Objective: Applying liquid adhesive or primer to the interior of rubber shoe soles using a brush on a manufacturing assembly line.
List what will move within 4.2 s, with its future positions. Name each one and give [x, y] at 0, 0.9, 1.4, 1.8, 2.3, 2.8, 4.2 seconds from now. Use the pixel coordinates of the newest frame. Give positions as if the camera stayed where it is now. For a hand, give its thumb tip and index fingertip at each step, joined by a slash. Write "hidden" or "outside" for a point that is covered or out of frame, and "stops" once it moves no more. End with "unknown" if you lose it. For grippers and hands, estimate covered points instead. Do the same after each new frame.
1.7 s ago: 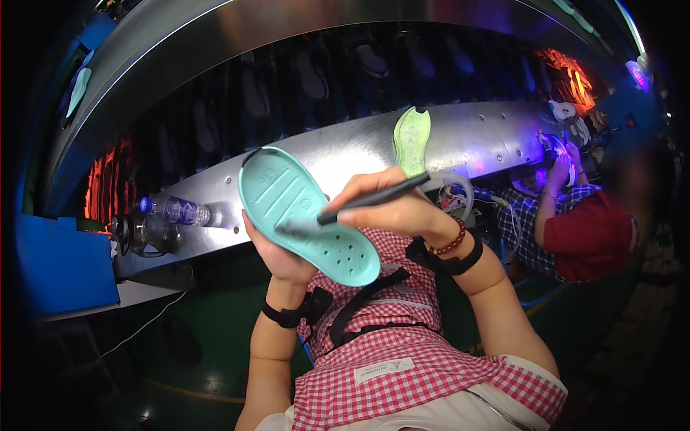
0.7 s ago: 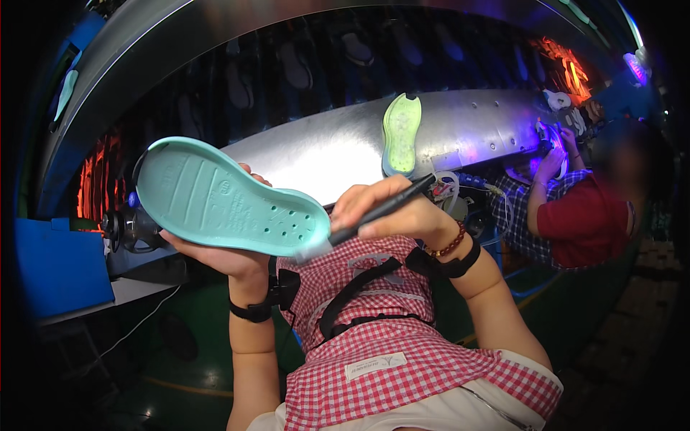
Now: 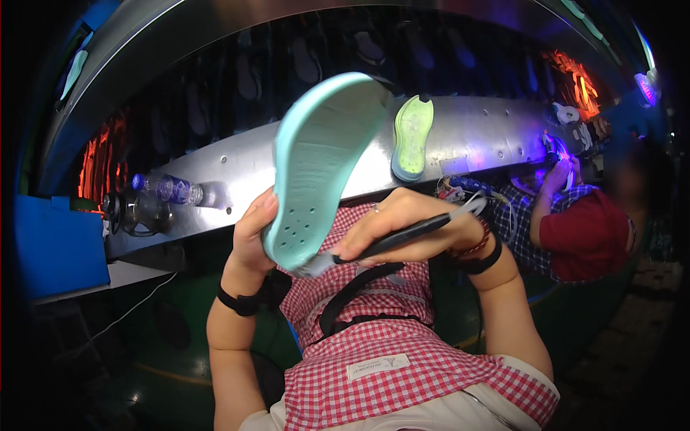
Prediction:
black-handled glue brush with feed tube: [372, 246] [395, 233] [371, 215] [345, 250] [376, 224] [344, 212] [388, 242]
turquoise rubber shoe sole: [318, 172] [301, 212] [265, 203] [273, 201] [251, 206] [239, 167] [335, 210]
left hand: [269, 197]/[309, 180] [234, 217]/[276, 204] [214, 193]/[270, 168] [216, 204]/[260, 166] [182, 222]/[225, 162] [200, 221]/[239, 158] [294, 194]/[320, 201]
right hand: [366, 265]/[346, 255] [394, 252]/[375, 243] [367, 230]/[353, 212] [336, 251]/[323, 240] [352, 248]/[338, 226] [348, 220]/[335, 206] [382, 258]/[358, 256]

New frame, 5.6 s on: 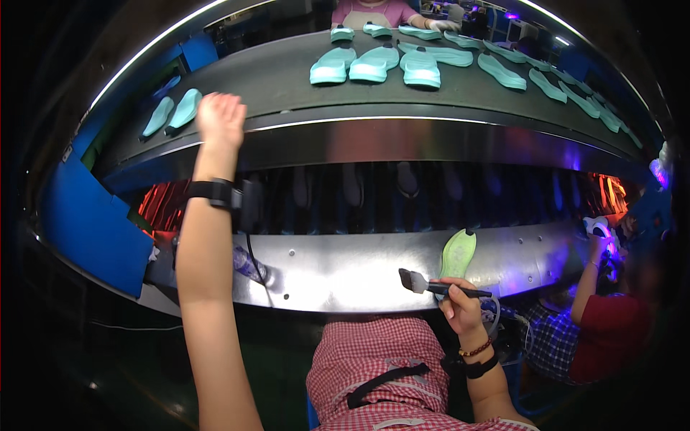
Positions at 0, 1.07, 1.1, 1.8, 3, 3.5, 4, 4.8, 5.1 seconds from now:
black-handled glue brush with feed tube: [444, 289] [460, 300] [458, 303] [380, 318] [418, 317] [405, 325] [422, 337] [433, 341] [410, 307]
turquoise rubber shoe sole: [332, 66] [333, 229] [342, 258] [356, 299] [320, 292] [352, 260] [399, 302] [365, 315] [363, 317]
left hand: [207, 92]/[218, 95] [315, 244]/[351, 231] [319, 268]/[363, 257] [318, 291]/[356, 280] [261, 292]/[315, 257] [313, 292]/[357, 268] [353, 303]/[380, 301] [309, 297]/[336, 304] [312, 287]/[374, 293]
right hand: [452, 286]/[441, 280] [460, 308]/[457, 290] [460, 310]/[456, 292] [373, 324]/[368, 310] [406, 337]/[398, 323] [400, 330]/[390, 319] [413, 356]/[400, 344] [427, 357]/[418, 346] [399, 313]/[393, 305]

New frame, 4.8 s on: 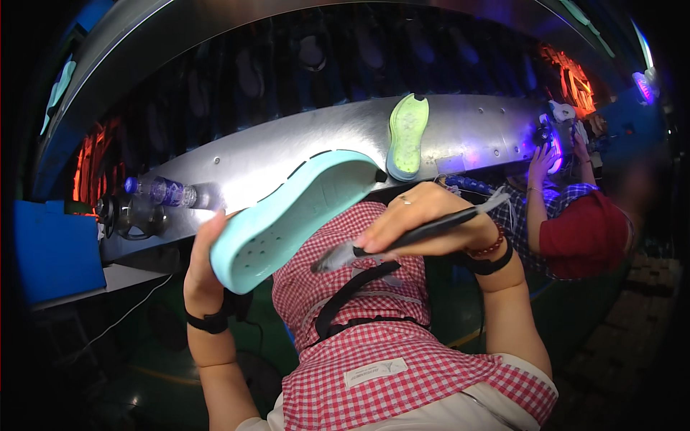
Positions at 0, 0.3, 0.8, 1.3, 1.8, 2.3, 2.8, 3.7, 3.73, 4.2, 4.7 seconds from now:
black-handled glue brush with feed tube: [394, 239] [354, 193] [353, 203] [373, 245] [366, 241] [336, 229] [346, 231] [385, 250] [387, 245] [397, 216] [375, 164]
turquoise rubber shoe sole: [296, 215] [302, 217] [282, 211] [237, 196] [230, 199] [242, 161] [244, 146] [324, 214] [325, 214] [305, 206] [308, 181]
left hand: [221, 211]/[263, 209] [235, 195]/[310, 182] [210, 204]/[268, 164] [164, 215]/[207, 146] [155, 225]/[206, 151] [199, 214]/[241, 157] [196, 197]/[244, 152] [286, 200]/[311, 208] [285, 201]/[311, 209] [262, 202]/[290, 199] [269, 187]/[300, 178]
right hand: [390, 263]/[373, 249] [341, 204]/[332, 194] [338, 216]/[327, 198] [355, 265]/[342, 252] [355, 256]/[339, 238] [329, 240]/[314, 224] [337, 249]/[320, 233] [375, 261]/[351, 258] [375, 258]/[351, 254] [389, 231]/[368, 222] [354, 156]/[345, 144]

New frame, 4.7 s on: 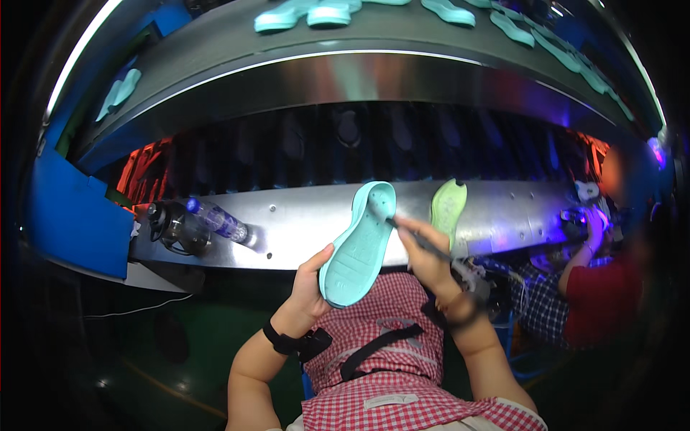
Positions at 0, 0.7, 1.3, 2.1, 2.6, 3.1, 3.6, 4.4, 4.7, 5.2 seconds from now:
black-handled glue brush with feed tube: [420, 240] [435, 236] [444, 236] [386, 228] [405, 245] [403, 291] [401, 287] [424, 285] [434, 281] [436, 301]
turquoise rubber shoe sole: [359, 246] [154, 73] stops
turquoise rubber shoe sole: [282, 15] [282, 15] [226, 64] [362, 263] [352, 264] [321, 248] [309, 243] [392, 250] [383, 270] [347, 261]
left hand: [329, 244]/[355, 242] [245, 36]/[219, 28] [183, 79]/[186, 71] [313, 246]/[352, 231] [302, 245]/[341, 232] [267, 244]/[317, 217] [238, 249]/[295, 202] [338, 250]/[366, 251] [335, 256]/[360, 262] [268, 236]/[309, 241]
right hand: [405, 232]/[399, 221] [445, 235]/[434, 227] [444, 241]/[440, 227] [374, 236]/[369, 226] [390, 254]/[382, 242] [387, 302]/[375, 287] [391, 303]/[383, 291] [408, 302]/[396, 287] [422, 300]/[409, 294] [427, 318]/[418, 306]

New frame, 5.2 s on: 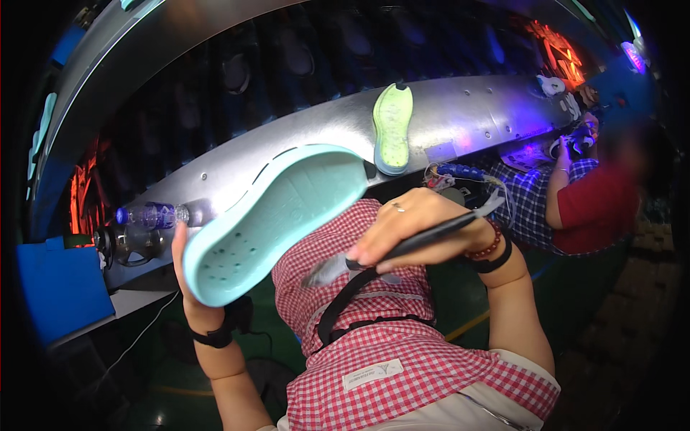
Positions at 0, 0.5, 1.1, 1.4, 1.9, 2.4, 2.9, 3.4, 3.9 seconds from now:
black-handled glue brush with feed tube: [390, 249] [337, 259] [345, 228] [357, 222] [338, 207] [346, 239] [342, 239] [365, 242] [385, 211]
turquoise rubber shoe sole: [275, 219] [263, 219] [245, 215] [235, 207] [237, 165] [227, 166] [234, 147] [319, 199] [303, 197]
left hand: [184, 222]/[232, 207] [205, 220]/[251, 181] [178, 233]/[217, 170] [167, 234]/[207, 165] [193, 227]/[230, 164] [194, 228]/[221, 176] [187, 214]/[226, 165] [263, 206]/[296, 194] [252, 204]/[286, 188]
right hand: [385, 272]/[367, 262] [328, 264]/[317, 255] [337, 247]/[321, 234] [350, 245]/[334, 228] [340, 213]/[323, 198] [329, 266]/[310, 246] [331, 263]/[315, 251] [368, 262]/[341, 264] [379, 234]/[350, 222]

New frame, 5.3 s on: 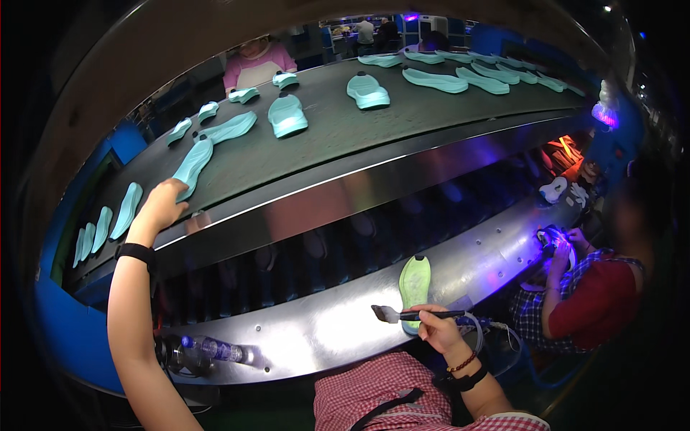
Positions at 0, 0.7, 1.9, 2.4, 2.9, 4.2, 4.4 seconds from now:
black-handled glue brush with feed tube: [418, 316] [431, 311] [438, 323] [415, 325] [340, 328] [373, 386] [368, 380]
turquoise rubber shoe sole: [192, 167] [194, 161] [278, 144] [319, 346] [336, 360] [282, 367] [274, 364]
turquoise rubber shoe sole: [229, 128] [226, 129] [339, 114] hidden hidden hidden hidden
left hand: [183, 206]/[184, 179] [215, 155]/[205, 125] [257, 151]/[253, 150] [284, 340]/[326, 333] [293, 354]/[323, 334] [236, 377]/[267, 339] [230, 380]/[261, 339]
right hand: [422, 311]/[412, 307] [437, 308]/[430, 304] [436, 325]/[429, 315] [416, 329]/[407, 318] [330, 333]/[326, 326] [368, 403]/[354, 397] [367, 390]/[354, 382]

